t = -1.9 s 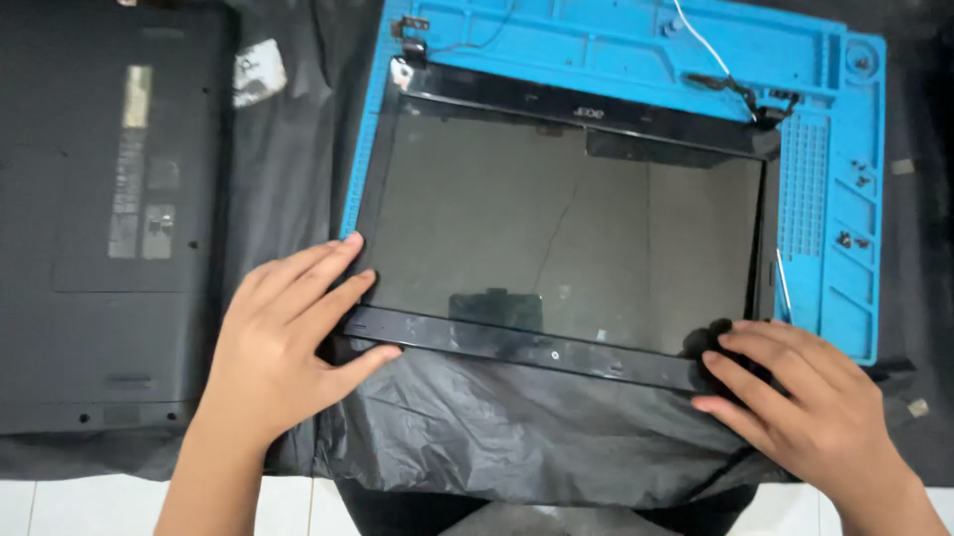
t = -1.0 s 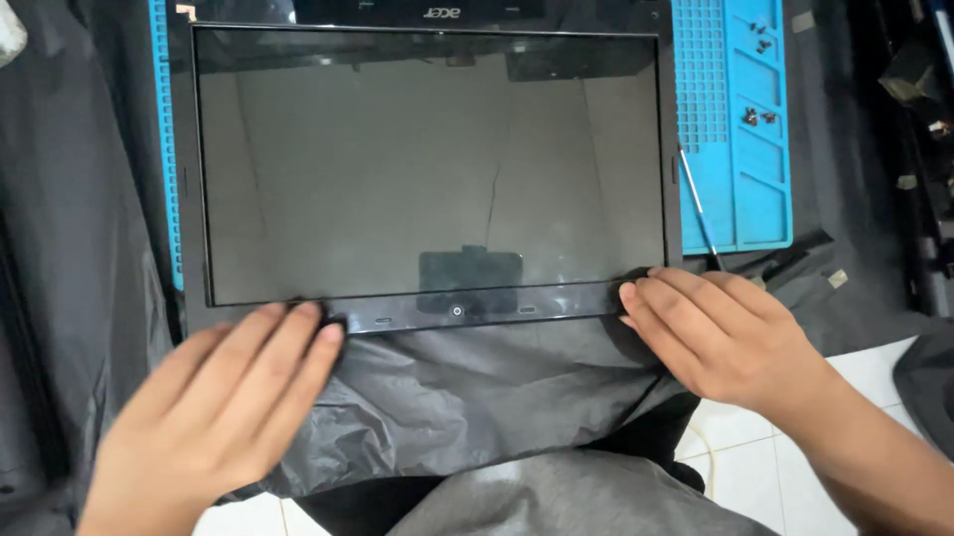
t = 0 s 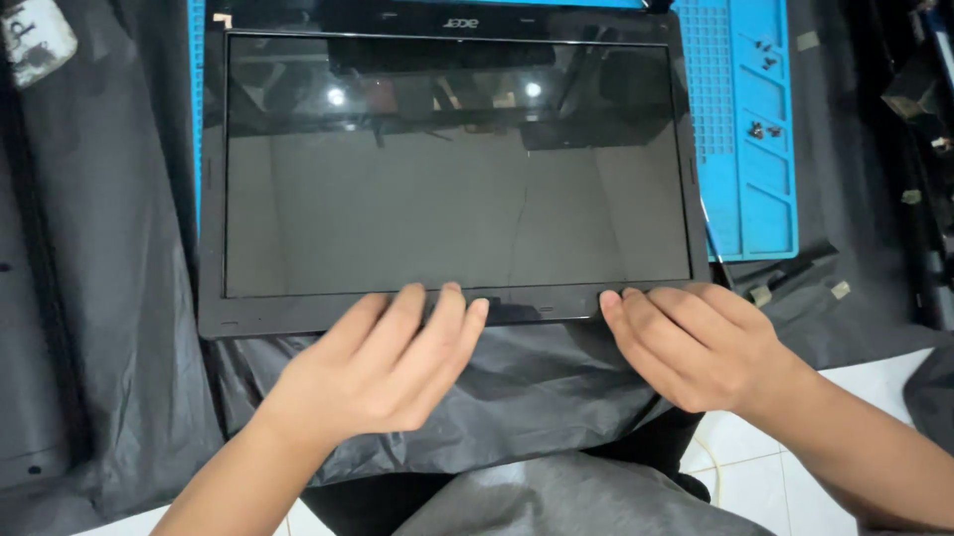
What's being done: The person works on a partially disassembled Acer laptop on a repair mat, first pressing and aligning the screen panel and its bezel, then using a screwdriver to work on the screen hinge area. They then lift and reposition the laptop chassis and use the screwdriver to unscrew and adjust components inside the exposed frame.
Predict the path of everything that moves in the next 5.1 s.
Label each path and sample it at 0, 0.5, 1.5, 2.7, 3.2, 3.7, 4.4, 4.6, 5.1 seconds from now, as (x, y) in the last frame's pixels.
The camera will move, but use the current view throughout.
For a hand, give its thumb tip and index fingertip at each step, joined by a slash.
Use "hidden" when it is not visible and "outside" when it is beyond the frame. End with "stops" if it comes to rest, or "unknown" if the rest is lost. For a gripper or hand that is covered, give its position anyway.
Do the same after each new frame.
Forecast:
black Acer laptop screen assembly: (453, 164) (445, 166) (453, 171) (470, 154) (476, 154) (475, 151) (444, 153) (447, 142) (465, 145)
left hand: (438, 331)/(466, 294) (424, 334)/(442, 300) (254, 332)/(239, 282) (297, 120)/(237, 20) (326, 154)/outside (340, 98)/outside (483, 64)/outside (529, 93)/outside (565, 103)/outside
right hand: (626, 303)/(616, 299) (541, 315)/(552, 320) (616, 313)/(624, 324) (652, 199)/(663, 126) (324, 97)/outside (334, 102)/outside (479, 88)/outside (636, 44)/outside (743, 34)/outside

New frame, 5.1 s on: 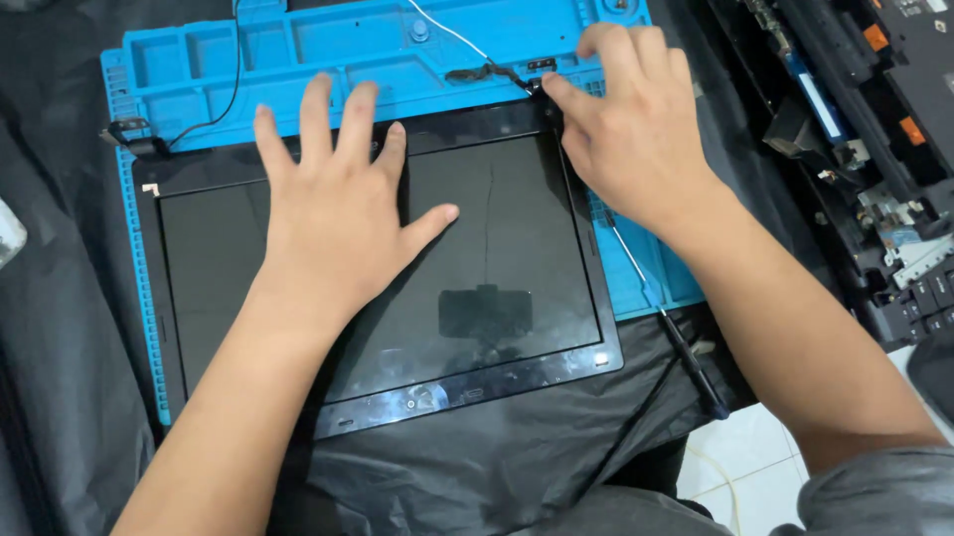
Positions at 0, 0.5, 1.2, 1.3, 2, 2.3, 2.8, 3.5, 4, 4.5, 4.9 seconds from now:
black Acer laptop screen assembly: (373, 268) (361, 281) (353, 278) (348, 278) (351, 267) (352, 258) (378, 249) (390, 248) (398, 244) (395, 251) (400, 273)
left hand: (450, 212)/(390, 130) (530, 94)/(519, 85) (527, 92)/(514, 85) (523, 95)/(512, 86) (530, 112)/(506, 97) (517, 97)/(492, 86) (522, 72)/(495, 76) (485, 115)/(465, 92) (469, 115)/(458, 54) (150, 131)/(108, 101) (135, 161)/(149, 138)
right hand: (584, 118)/(557, 85) (566, 113)/(554, 89) (544, 85)/(552, 73) (546, 83)/(552, 72) (548, 101)/(544, 93) (552, 135)/(573, 139) (545, 145)/(563, 161) (547, 103)/(577, 134) (544, 94)/(533, 100) (557, 82)/(537, 90) (598, 67)/(598, 67)

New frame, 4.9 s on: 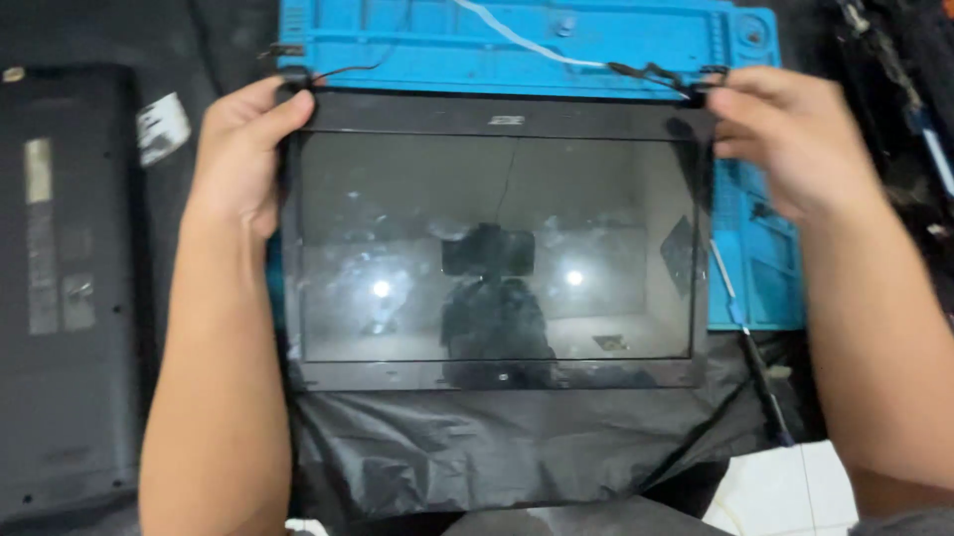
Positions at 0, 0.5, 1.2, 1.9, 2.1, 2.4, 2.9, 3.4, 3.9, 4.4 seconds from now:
black Acer laptop screen assembly: (499, 246) (503, 245) (495, 255) (500, 255) (502, 254) (500, 257) (501, 266) (508, 273) (503, 262) (499, 263)
left hand: (312, 98)/(325, 82) (307, 130)/(328, 100) (337, 133)/(342, 109) (331, 137)/(351, 109) (329, 125)/(348, 115) (324, 126)/(340, 126) (330, 124)/(341, 132) (331, 111)/(351, 128) (332, 104)/(347, 113) (326, 95)/(340, 100)

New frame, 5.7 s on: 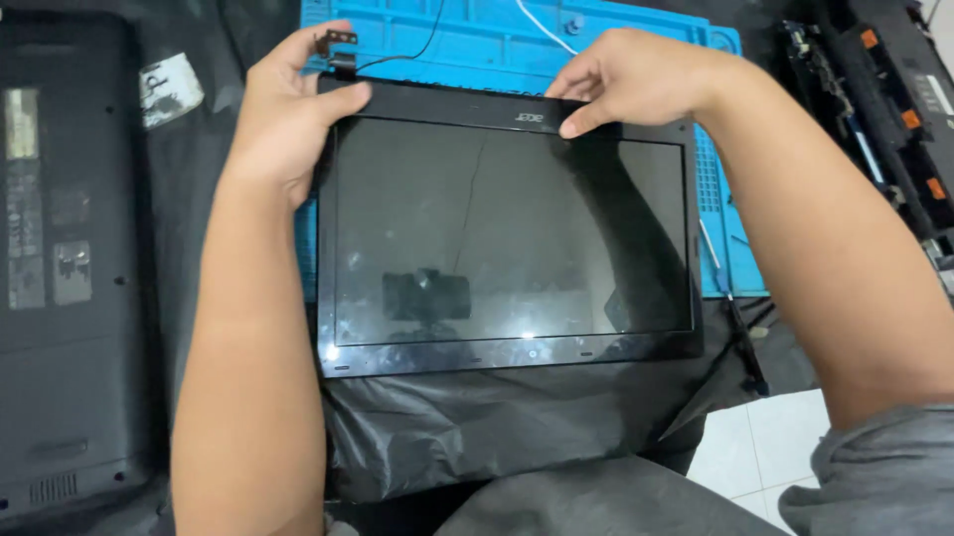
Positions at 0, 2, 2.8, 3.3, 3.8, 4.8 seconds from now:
black Acer laptop screen assembly: (510, 231) (533, 237) stops
black-handled screwdriver with blue tape: (732, 305) (856, 357) (848, 433) (903, 387) (800, 206) (783, 229)
left hand: (368, 94)/(356, 26) (380, 62)/(370, 63) (778, 145)/(785, 137) (705, 177)/(709, 166) (613, 223)/(603, 211) (606, 229)/(594, 213)
right hand: (572, 134)/(557, 102) outside outside/(951, 429) outside outside/(933, 192) (909, 184)/(882, 183)

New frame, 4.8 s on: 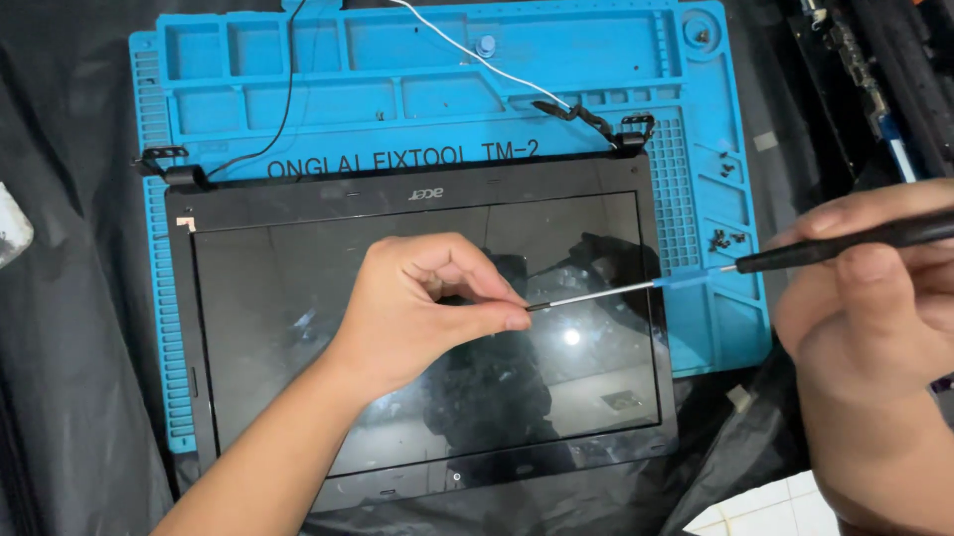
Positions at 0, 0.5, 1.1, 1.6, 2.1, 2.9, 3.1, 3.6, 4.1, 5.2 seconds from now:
black-handled screwdriver with blue tape: (753, 264) (743, 252) (780, 157) (813, 73) (768, 77) (741, 89) (756, 89) (776, 90) (729, 71) (731, 81)
small black screw: (529, 308) (530, 307) (601, 235) (661, 175) hidden hidden hidden hidden hidden hidden
left hand: (513, 315)/(496, 300) (520, 318)/(503, 300) (554, 345)/(565, 274) (552, 351)/(565, 297) (558, 356)/(566, 303) (519, 310)/(485, 194) (516, 308)/(485, 195) (518, 303)/(489, 193) (602, 291)/(586, 187) (606, 287)/(594, 180)
right hand: (883, 256)/(856, 240) (848, 252)/(841, 220) unknown

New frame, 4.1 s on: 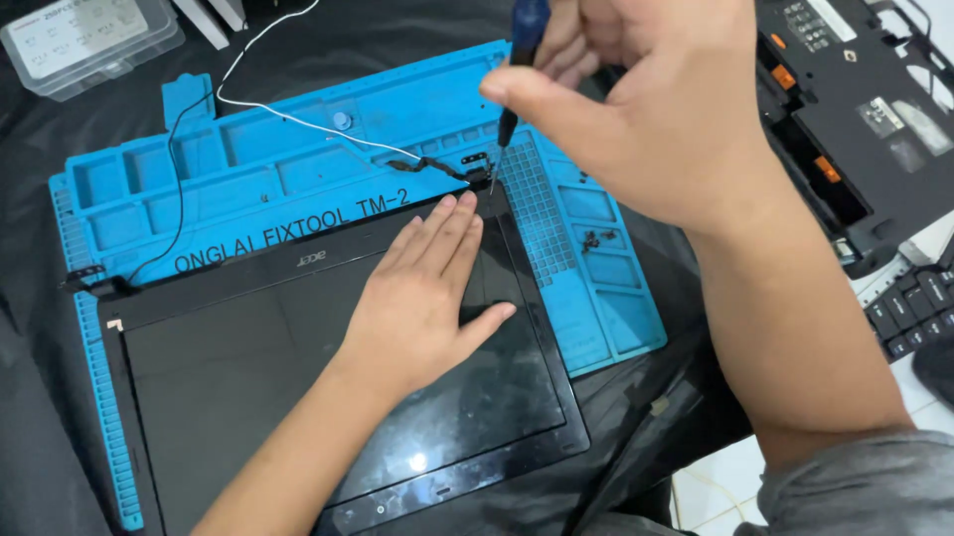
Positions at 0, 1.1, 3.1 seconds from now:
black-handled screwdriver with blue tape: (510, 116) (504, 127) (729, 59)
left hand: (510, 310)/(474, 221) (513, 306)/(479, 214) (554, 182)/(555, 181)
right hand: (511, 77)/(540, 44) (513, 87)/(508, 44) (863, 9)/(857, 22)

